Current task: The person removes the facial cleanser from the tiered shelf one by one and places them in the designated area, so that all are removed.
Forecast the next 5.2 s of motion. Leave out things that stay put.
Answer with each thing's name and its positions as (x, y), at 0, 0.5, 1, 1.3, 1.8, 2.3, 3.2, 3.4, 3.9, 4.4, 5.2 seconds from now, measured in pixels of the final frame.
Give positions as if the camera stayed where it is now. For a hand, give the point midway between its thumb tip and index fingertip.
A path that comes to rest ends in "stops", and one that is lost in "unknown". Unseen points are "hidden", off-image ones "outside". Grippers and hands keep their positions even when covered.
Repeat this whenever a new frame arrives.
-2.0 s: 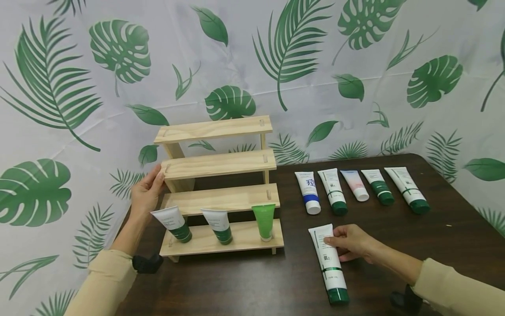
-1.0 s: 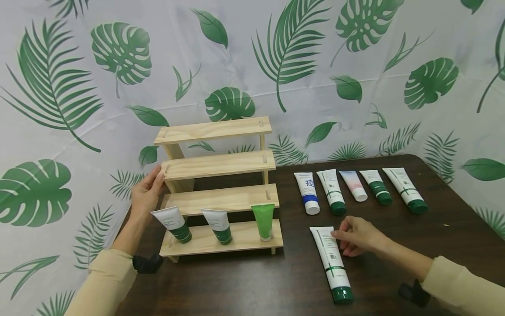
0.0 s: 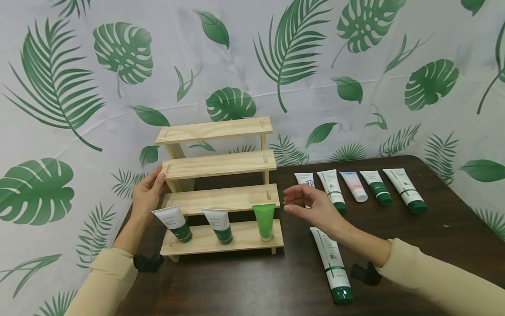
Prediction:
lime green tube: (264, 221) (265, 220) (265, 219) (270, 218) (308, 212) (341, 218) (357, 249) (357, 251) (357, 254) (357, 254) (349, 235)
right hand: (287, 201) (271, 205) (269, 209) (276, 206) (316, 196) (347, 200) (356, 228) (355, 230) (354, 233) (355, 234) (350, 202)

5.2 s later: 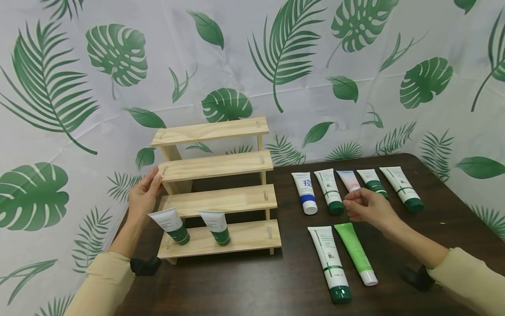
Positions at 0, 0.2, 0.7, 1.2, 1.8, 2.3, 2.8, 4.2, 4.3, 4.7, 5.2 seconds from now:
white and dark green tube: (216, 227) (216, 227) (216, 227) (216, 227) (216, 227) (218, 227) (217, 228) (306, 210) (315, 211) (342, 214) (370, 223)
right hand: (347, 201) (330, 194) (283, 193) (250, 203) (226, 214) (221, 218) (222, 217) (315, 196) (323, 196) (349, 196) (375, 202)

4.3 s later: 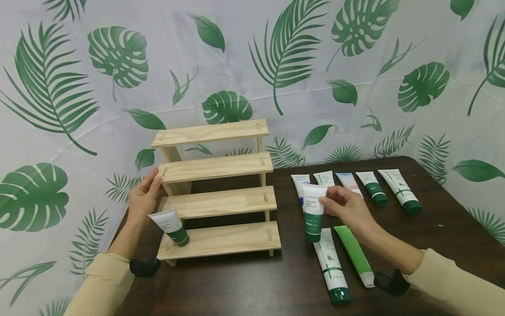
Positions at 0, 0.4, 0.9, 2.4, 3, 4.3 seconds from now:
white and dark green tube: (314, 212) (341, 216) (368, 224) (380, 249) stops
right hand: (322, 198) (348, 198) (374, 205) (380, 227) stops

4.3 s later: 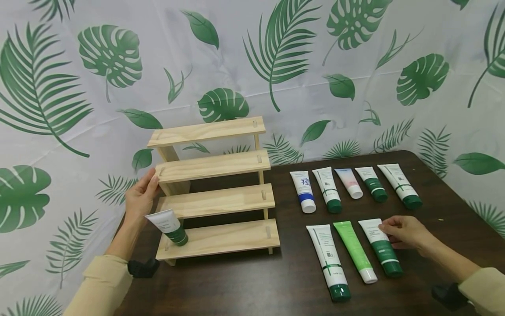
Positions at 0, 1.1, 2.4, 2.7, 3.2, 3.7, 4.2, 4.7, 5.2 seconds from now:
right hand: (383, 225) (318, 189) (213, 207) (196, 213) (180, 215) (172, 215) (170, 216) (171, 216) (179, 216)

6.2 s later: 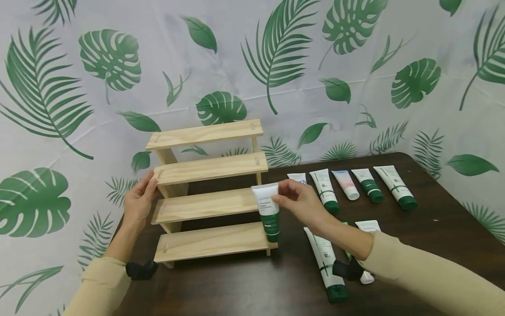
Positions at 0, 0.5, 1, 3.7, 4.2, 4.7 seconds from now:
white and dark green tube: (269, 212) (318, 207) (365, 204) hidden hidden (410, 243)
right hand: (275, 195) (325, 187) (372, 184) unknown

